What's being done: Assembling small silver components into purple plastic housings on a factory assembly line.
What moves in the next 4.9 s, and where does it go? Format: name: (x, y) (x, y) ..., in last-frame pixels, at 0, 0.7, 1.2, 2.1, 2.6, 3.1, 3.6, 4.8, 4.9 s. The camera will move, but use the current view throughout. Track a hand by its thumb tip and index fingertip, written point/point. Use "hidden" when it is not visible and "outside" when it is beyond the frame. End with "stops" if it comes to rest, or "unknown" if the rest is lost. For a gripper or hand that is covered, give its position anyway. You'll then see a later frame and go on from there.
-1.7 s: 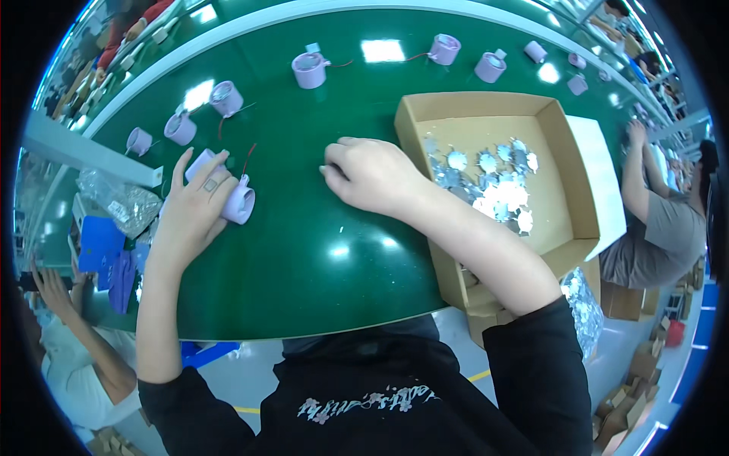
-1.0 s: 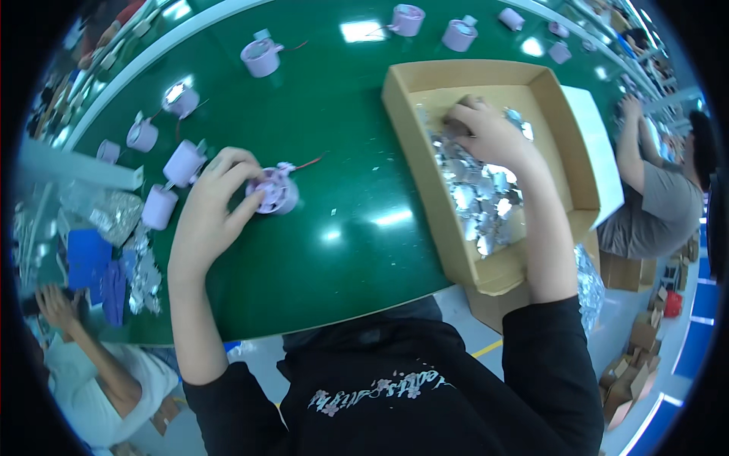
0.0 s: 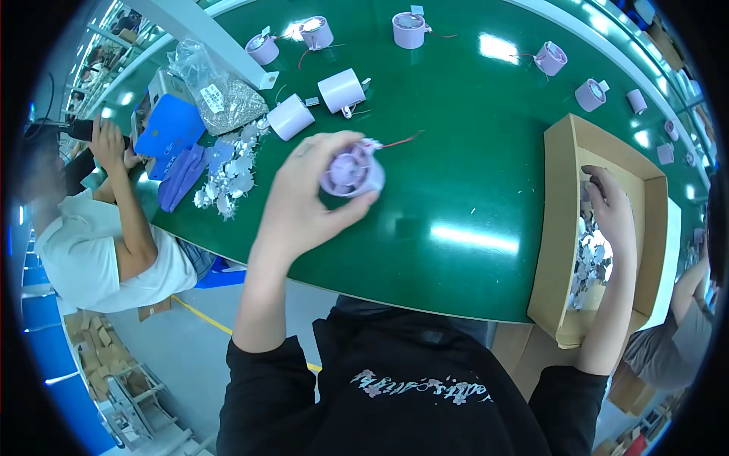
purple plastic housing: (352, 170) (657, 191) (665, 217) (672, 255) stops
purple plastic housing: (342, 91) (342, 91) (320, 94) (437, 163) (439, 169) (440, 172) (425, 172) (433, 168) (431, 167)
silver notched disc: hidden hidden hidden (550, 147) (451, 168) (442, 165) (429, 167) stops
left hand: (368, 196)/(359, 141) (421, 162)/(430, 86) (316, 114)/(318, 80) (435, 179)/(447, 129) (437, 197)/(447, 135) (438, 203)/(441, 141) (437, 201)/(426, 137) (444, 179)/(441, 145) (445, 178)/(443, 149)
right hand: (593, 186)/(587, 170) (641, 199)/(653, 186) (674, 229)/(688, 222) (565, 152)/(562, 135) (470, 191)/(461, 176) (456, 180)/(453, 160) (452, 203)/(450, 180) (481, 207)/(472, 161) (475, 210)/(464, 158)

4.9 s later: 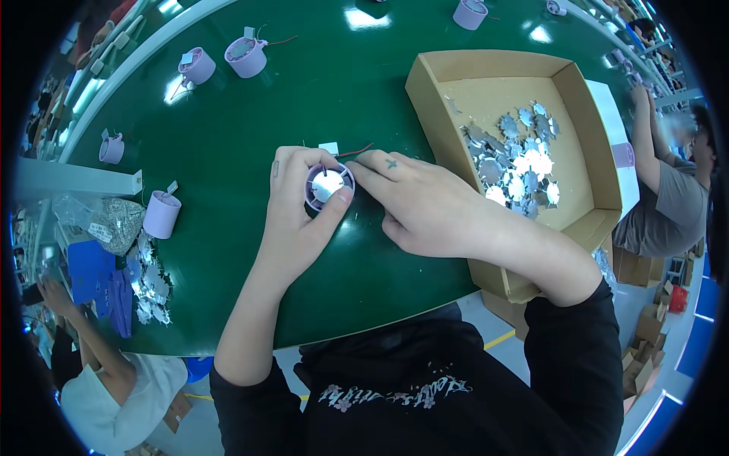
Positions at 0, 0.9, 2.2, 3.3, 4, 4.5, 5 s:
purple plastic housing: (329, 187) (152, 119) stops
purple plastic housing: (197, 65) (197, 65) (322, 196) (299, 198) (282, 181) (191, 68) (125, 153)
purple plastic housing: outside outside outside outside outside outside (197, 39)
silver notched disc: (328, 185) (147, 116) (147, 116) (147, 116) (147, 116) (147, 116) hidden
silver notched disc: hidden hidden (493, 107) (324, 187) (302, 176) (180, 61) (120, 151)
left hand: (346, 195)/(331, 167) (288, 35)/(271, 46) (345, 218)/(318, 161) (348, 219)/(325, 158) (339, 195)/(316, 159) (222, 66)/(218, 70) (189, 57)/(206, 30)
right hand: (390, 209)/(356, 164) (406, 206)/(386, 170) (500, 108)/(494, 96) (350, 199)/(351, 172) (359, 191)/(348, 170) (371, 185)/(363, 168) (367, 190)/(364, 174)

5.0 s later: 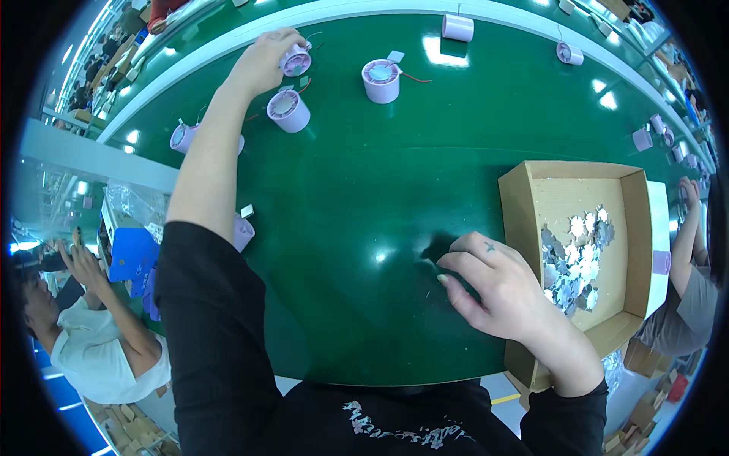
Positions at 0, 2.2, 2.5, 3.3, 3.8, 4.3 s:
purple plastic housing: (295, 59) (414, 273) (412, 272) (414, 267) stops
left hand: (278, 68)/(300, 44) (420, 271)/(428, 214) stops
right hand: (447, 279)/(450, 266) (448, 254)/(446, 245) (444, 249)/(444, 246) (423, 254)/(449, 224) (441, 267)/(445, 242) (437, 268)/(442, 241)

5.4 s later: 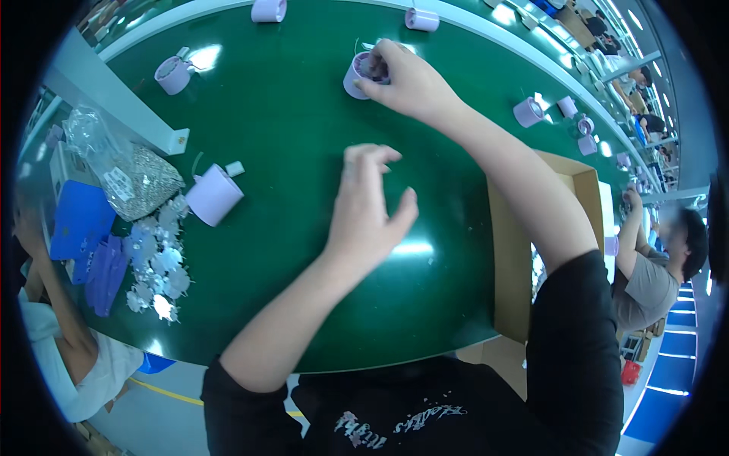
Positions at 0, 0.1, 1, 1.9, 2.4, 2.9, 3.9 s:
purple plastic housing: (364, 75) (339, 69) (138, 93) stops
purple plastic housing: (423, 18) (423, 18) (391, 80) (574, 188) (606, 220) stops
purple plastic housing: (269, 9) (269, 9) (269, 9) (269, 9) (333, 6) (430, 192) (434, 217)
silver notched disc: (369, 67) (337, 57) (292, 47) (292, 47) (292, 47) (292, 47) hidden
left hand: (402, 193)/(391, 152) (402, 195)/(392, 158) (412, 197)/(375, 139) (400, 205)/(401, 171) (400, 208)/(402, 169) (429, 224)/(403, 143) (415, 230)/(435, 185)
right hand: (361, 84)/(378, 67) (326, 72)/(348, 58) (382, 116)/(377, 46) (590, 172)/(605, 166) (330, 26)/outside (419, 216)/(421, 173) (544, 218)/(543, 199)

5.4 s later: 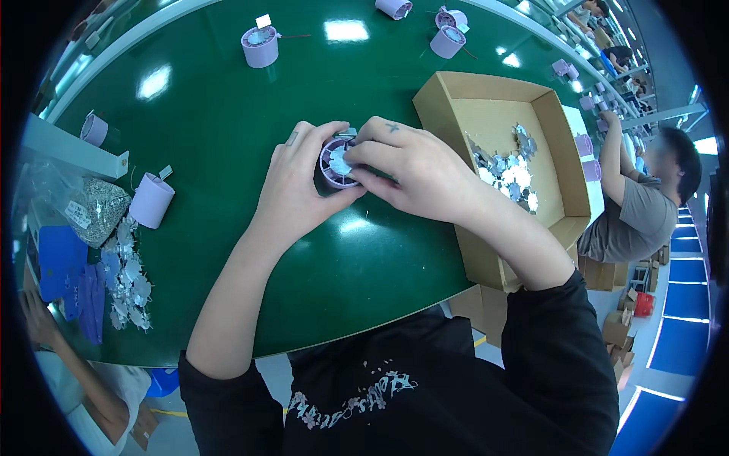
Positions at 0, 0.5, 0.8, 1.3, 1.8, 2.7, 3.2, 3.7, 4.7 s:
purple plastic housing: (341, 162) (334, 163) (310, 108) (215, 47) stops
purple plastic housing: (393, 6) (393, 6) (393, 6) (350, 2) (284, 10) (361, 163) (389, 168) (397, 173) (385, 170)
silver notched disc: (341, 161) (328, 162) (312, 104) (211, 38) stops
left hand: (354, 190)/(345, 129) (352, 190)/(343, 127) (329, 155)/(294, 105) (319, 151)/(304, 118) (317, 159)/(305, 122) (362, 193)/(350, 145) (360, 201)/(350, 133) (364, 199)/(373, 144) (359, 202)/(366, 144)
right hand: (356, 181)/(355, 164) (370, 196)/(361, 162) (314, 128)/(322, 107) (348, 4)/outside (274, 31)/(294, 5) (374, 146)/(382, 176) (369, 157)/(368, 146) (519, 142)/(527, 135) (503, 120)/(506, 109)

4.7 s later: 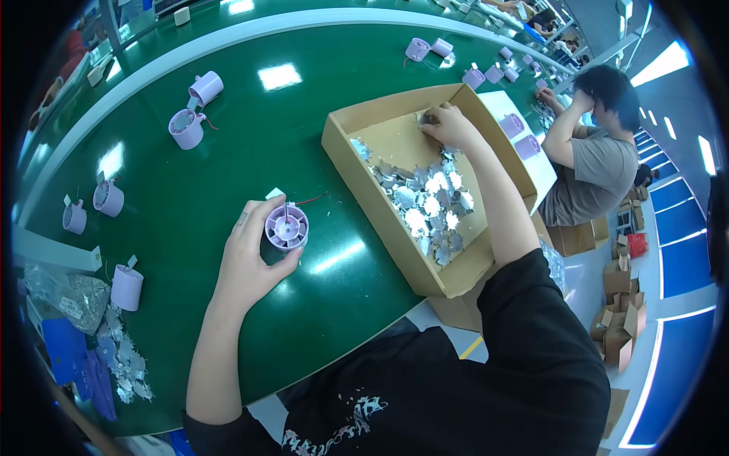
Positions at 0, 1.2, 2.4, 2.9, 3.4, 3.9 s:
purple plastic housing: (286, 227) (277, 231) (276, 235) (249, 221) (164, 150) (164, 150)
purple plastic housing: (206, 88) (206, 88) (206, 88) (206, 88) (206, 88) (99, 162)
silver notched disc: (428, 119) (318, 194) (293, 223) (275, 209) hidden hidden
left hand: (293, 252)/(282, 201) (296, 252)/(278, 201) (302, 250)/(283, 190) (287, 231)/(255, 184) (260, 215)/(239, 189) (238, 207)/(195, 186)
right hand: (424, 129)/(426, 117) (335, 203)/(332, 181) (296, 234)/(307, 206) (278, 230)/(275, 200) (153, 136)/(139, 116) (137, 158)/(123, 134)

